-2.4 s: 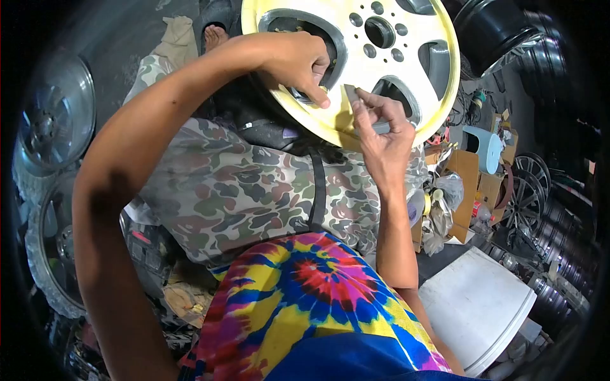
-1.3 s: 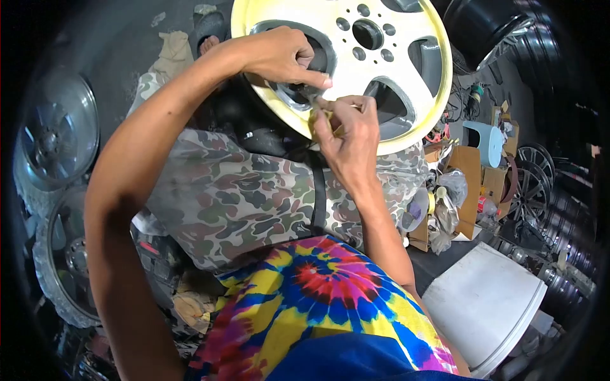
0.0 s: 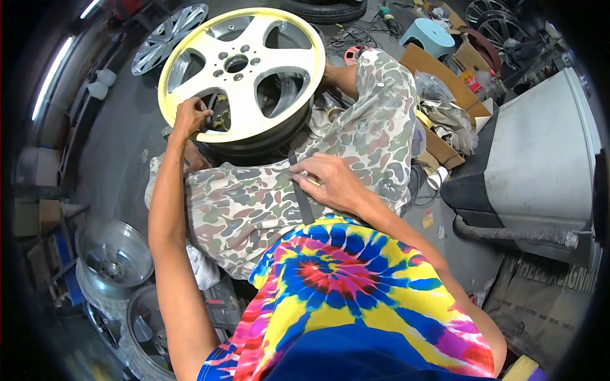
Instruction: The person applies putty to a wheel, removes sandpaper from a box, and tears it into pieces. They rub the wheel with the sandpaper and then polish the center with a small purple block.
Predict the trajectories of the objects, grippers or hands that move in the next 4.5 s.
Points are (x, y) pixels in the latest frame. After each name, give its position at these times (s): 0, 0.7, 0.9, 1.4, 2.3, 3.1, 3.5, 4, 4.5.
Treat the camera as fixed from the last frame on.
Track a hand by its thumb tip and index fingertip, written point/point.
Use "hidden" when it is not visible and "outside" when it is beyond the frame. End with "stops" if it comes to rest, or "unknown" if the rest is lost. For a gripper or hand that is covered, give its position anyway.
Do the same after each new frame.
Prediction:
small yellow-handled knife: (311, 179) (313, 149) (311, 161) (405, 112) hidden hidden hidden hidden hidden
left hand: (208, 110)/(202, 113) (213, 107)/(201, 113) (209, 105)/(208, 106) (196, 114)/(200, 115) (330, 82)/(333, 60) (315, 147)/(308, 124) (294, 208)/(293, 203) (313, 219)/(312, 220) (161, 199)/(161, 194)
right hand: (301, 179)/(296, 169) (307, 149)/(302, 137) (293, 159)/(288, 144) (404, 97)/(402, 95) (363, 158)/(366, 156) (350, 135)/(350, 135) (353, 125)/(349, 125) (354, 140)/(353, 139) (362, 29)/(364, 30)

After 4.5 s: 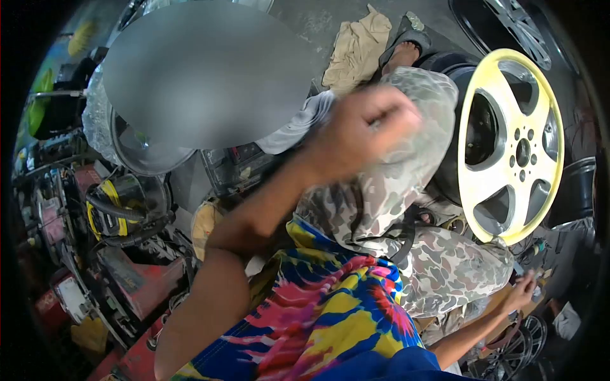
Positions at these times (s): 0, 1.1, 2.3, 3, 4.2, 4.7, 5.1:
white rag: (297, 125) (265, 146) (321, 178) stops
red toolbox with black lid: (238, 164) (238, 164) (258, 120) (273, 121) stops
pale sandpaper sheet: hidden hidden hidden (280, 120) (272, 138) (262, 127) (261, 129)
left hand: (412, 125)/(415, 117) (254, 164)/(254, 153) (242, 132)/(229, 90) (233, 96)/(228, 89) (273, 110)/(275, 107) (246, 107)/(247, 105) (237, 121)/(237, 120)
right hand: (529, 274)/(528, 270) (521, 217)/(522, 216) (518, 216)/(520, 216) (517, 215)/(519, 216) (573, 264)/(571, 250) (556, 253)/(552, 243) (527, 250)/(521, 247)

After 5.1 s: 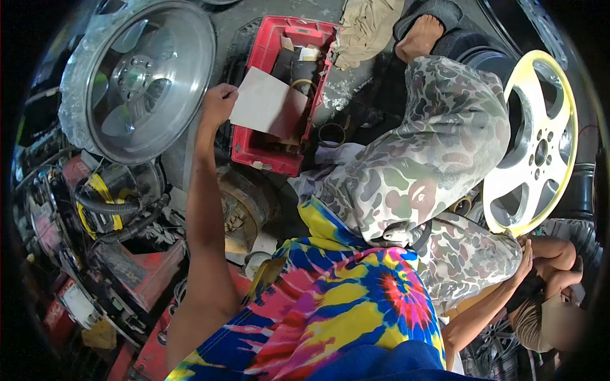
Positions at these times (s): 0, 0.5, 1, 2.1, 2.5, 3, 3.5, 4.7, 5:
pale sandpaper sheet: (269, 103) (252, 126) (272, 138) stops
left hand: (236, 92)/(236, 90) (223, 105)/(227, 103) (293, 75)/(285, 65) (302, 77)/(293, 63) (291, 107)/(294, 104) (309, 81)/(296, 80) (250, 63)/(245, 64) (215, 138)/(223, 136) (227, 141)/(228, 134)
right hand: (532, 243)/(526, 238) (529, 243)/(523, 242) (529, 242)/(522, 245) (570, 249)/(576, 236) (565, 239)/(574, 228) (534, 240)/(541, 245) (552, 234)/(547, 239) (528, 256)/(521, 249) (533, 258)/(524, 253)

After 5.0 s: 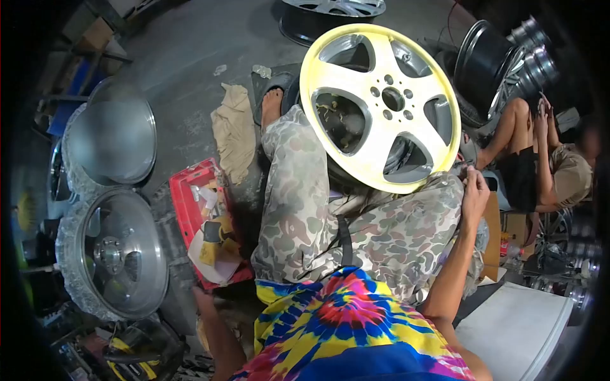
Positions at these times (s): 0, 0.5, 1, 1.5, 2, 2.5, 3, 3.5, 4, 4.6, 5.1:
crumpled cream cloth: (467, 270) (467, 270) (467, 270) (467, 270) (467, 270) (473, 272) (481, 278) stops
yellow masking tape roll: hidden hidden hidden (456, 251) (456, 251) (456, 251) (456, 251) (458, 256) (457, 266) stops
left hand: (199, 281)/(198, 275) (175, 290)/(169, 298) (228, 294)/(220, 286) (279, 81)/(258, 88) (478, 177)/(473, 171) (464, 189)/(457, 178) (457, 185)/(451, 177) stops
right hand: (472, 166)/(464, 173) (471, 168)/(462, 170) (467, 177)/(460, 174) (409, 258)/(410, 258) (452, 278)/(460, 276) (482, 275)/(487, 271) (488, 275)/(498, 269) (457, 257)/(458, 260) (460, 236)/(470, 236) (467, 237)/(472, 236) (463, 235)/(465, 247)

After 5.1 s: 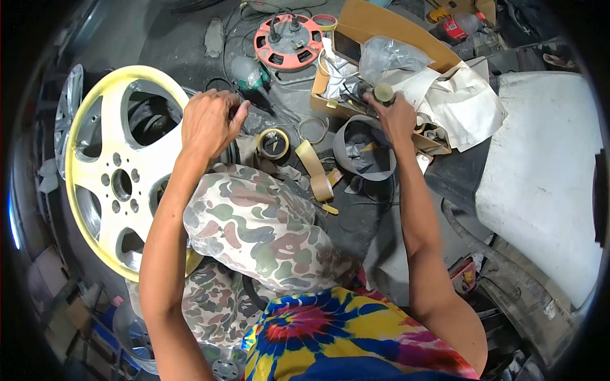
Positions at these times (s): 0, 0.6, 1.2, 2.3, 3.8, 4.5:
translucent plastic tub of sandpaper scraps: (365, 149) (365, 149) (365, 149) (365, 149) (367, 153) (361, 168)
right hand: (369, 95)/(393, 97) (345, 103)/(348, 109) (330, 98)/(329, 111) (341, 100)/(344, 102) (400, 153)/(397, 146) (369, 156)/(376, 143)

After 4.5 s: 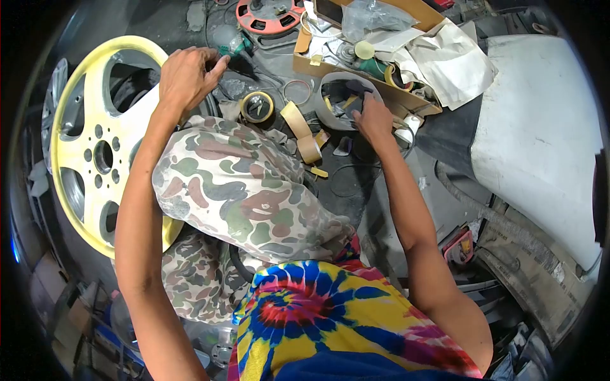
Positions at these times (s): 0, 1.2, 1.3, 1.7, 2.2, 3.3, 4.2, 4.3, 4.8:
translucent plastic tub of sandpaper scraps: (347, 101) (347, 101) (347, 101) (347, 101) (347, 101) (347, 101) (347, 101) (347, 101) (352, 117)
gray sandpaper scrap: (355, 105) (372, 132) (373, 132) (378, 133) (383, 134) hidden hidden hidden hidden
left hand: (227, 58)/(213, 61) (228, 58)/(212, 58) (228, 59)/(211, 62) (228, 57)/(211, 62) (228, 58)/(211, 62) (228, 58)/(214, 60) (228, 58)/(211, 64) (229, 58)/(211, 67) (252, 116)/(229, 115)
right hand: (357, 114)/(363, 100) (364, 149)/(366, 152) (364, 147)/(366, 150) (354, 120)/(357, 121) (330, 114)/(348, 112) (336, 111)/(335, 93) (356, 138)/(359, 130) (349, 140)/(352, 134) (370, 128)/(374, 138)

